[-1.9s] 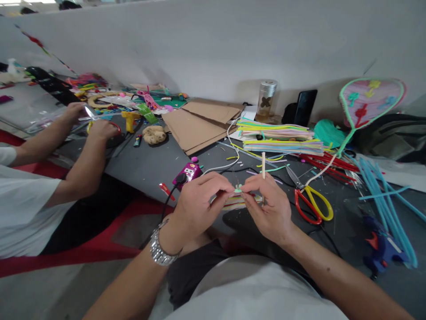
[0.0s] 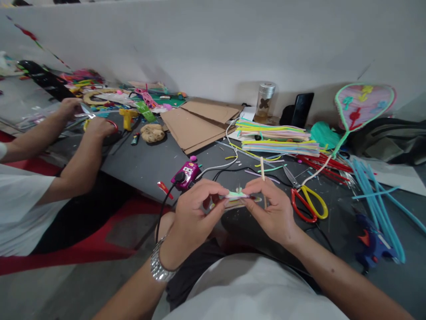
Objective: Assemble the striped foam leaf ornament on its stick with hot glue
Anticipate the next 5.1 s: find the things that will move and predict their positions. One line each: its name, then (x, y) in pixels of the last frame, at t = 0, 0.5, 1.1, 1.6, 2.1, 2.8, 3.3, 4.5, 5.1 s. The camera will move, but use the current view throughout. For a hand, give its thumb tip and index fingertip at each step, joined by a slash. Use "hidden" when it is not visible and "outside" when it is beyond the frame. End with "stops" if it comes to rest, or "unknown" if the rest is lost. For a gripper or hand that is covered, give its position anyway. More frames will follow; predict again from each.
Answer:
striped leaf ornament on a wire stem: (236, 201) (237, 195) (239, 193) (239, 193) (239, 193) (239, 194) (239, 194) (238, 195) (232, 195)
thin wooden stick: (264, 180) (259, 213) (250, 214) (250, 213) (259, 206) (271, 210) stops
left hand: (225, 197)/(229, 196) (230, 232)/(238, 229) (237, 223)/(238, 218) (235, 219)/(236, 223) (237, 224)/(237, 223) (235, 228)/(237, 228) stops
right hand: (244, 196)/(243, 197) (255, 228)/(247, 228) (251, 226)/(243, 225) (252, 226)/(243, 226) (261, 223)/(252, 221) (349, 244)/(356, 245) (248, 217)/(240, 216) (248, 236)/(249, 242) (248, 237)/(251, 242)

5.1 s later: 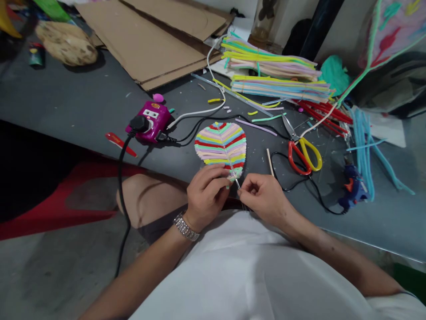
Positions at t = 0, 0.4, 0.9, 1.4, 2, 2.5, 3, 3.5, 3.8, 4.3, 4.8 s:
striped leaf ornament on a wire stem: (222, 148) (221, 148) (221, 146) (220, 146) (244, 157) (246, 158) (245, 166) (244, 168) (245, 171) (247, 177) (266, 142)
left hand: (227, 183)/(231, 186) (225, 186)/(230, 191) (224, 185)/(226, 190) (224, 178)/(230, 176) (242, 123)/(237, 124) (242, 131)/(236, 125) (241, 130)/(235, 131) (240, 128)/(230, 130) (241, 127)/(229, 129) (239, 133)/(232, 127) (246, 151)/(265, 148)
right hand: (242, 194)/(245, 199) (239, 197)/(244, 201) (238, 197)/(242, 201) (238, 193)/(243, 197) (263, 138)/(262, 136) (262, 131)/(258, 127) (258, 132)/(254, 133) (258, 136)/(255, 136) (257, 137)/(255, 138) (253, 137)/(256, 140) (267, 139)/(264, 142)

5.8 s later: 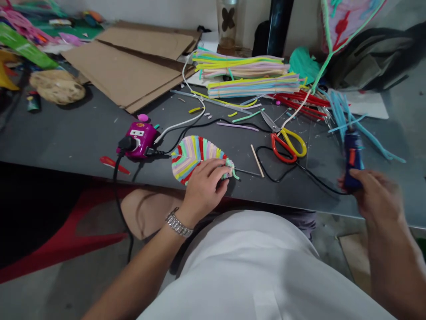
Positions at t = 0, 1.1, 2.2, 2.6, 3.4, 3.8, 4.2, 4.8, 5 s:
blue hot glue gun: hidden (275, 176) (259, 187) (264, 185) (259, 184) (259, 184) (260, 186) stops
left hand: (225, 177)/(231, 172) (230, 187)/(239, 180) (228, 186)/(237, 180) (226, 176)/(231, 170) (225, 175)/(228, 170) stops

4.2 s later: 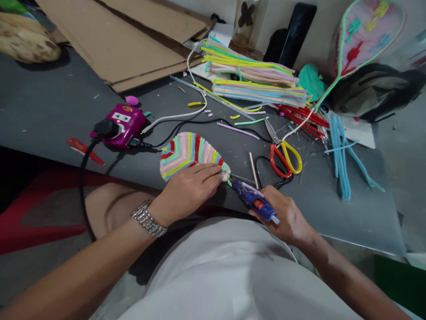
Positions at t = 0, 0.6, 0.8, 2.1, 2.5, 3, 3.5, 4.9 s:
blue hot glue gun: (256, 201) (255, 204) (256, 204) (276, 192) (299, 181) (341, 198) (326, 191) (326, 191)
right hand: (252, 210)/(258, 209) (252, 212)/(260, 212) (251, 212)/(258, 210) (262, 205)/(264, 201) (290, 191)/(285, 193) (356, 192)/(330, 193) (294, 205)/(289, 198) (230, 186)/(229, 190)

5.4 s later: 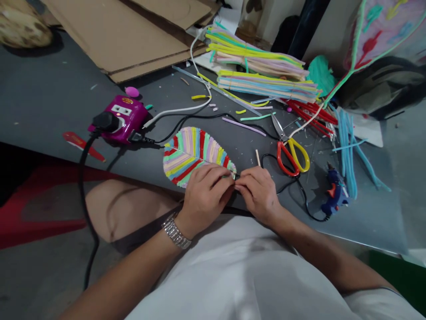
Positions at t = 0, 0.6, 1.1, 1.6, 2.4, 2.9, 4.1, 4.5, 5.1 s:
thin wooden stick: (258, 159) (258, 159) (258, 159) (260, 164) (248, 177) (244, 179) stops
right hand: (237, 183)/(235, 187) (243, 183)/(234, 184) (240, 181)/(232, 182) (257, 166)/(263, 169) (244, 178)/(241, 178) (240, 179)/(236, 181) stops

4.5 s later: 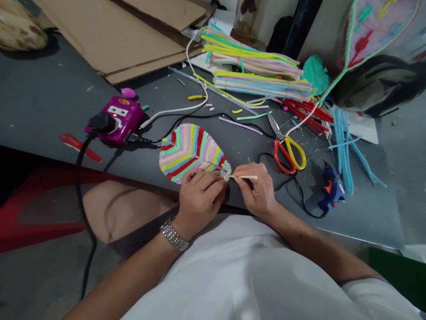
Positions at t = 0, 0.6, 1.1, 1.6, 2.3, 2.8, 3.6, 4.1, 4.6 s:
thin wooden stick: (242, 177) (242, 177) (243, 178) (244, 178) (250, 179) (247, 182) (245, 183) (244, 180) (251, 169)
left hand: (223, 184)/(227, 186) (223, 184)/(227, 186) (223, 181)/(226, 183) (223, 175)/(226, 178) (223, 175)/(226, 178) (225, 173)/(227, 176) (220, 170)/(221, 174) (216, 192)/(228, 186) (218, 193)/(228, 186)
right hand: (239, 178)/(234, 180) (239, 178)/(233, 180) (238, 179)/(233, 180) (238, 179)/(233, 182) (243, 178)/(239, 181) (240, 180)/(236, 184) (239, 181)/(235, 185) (238, 180)/(234, 181) (242, 170)/(240, 173)

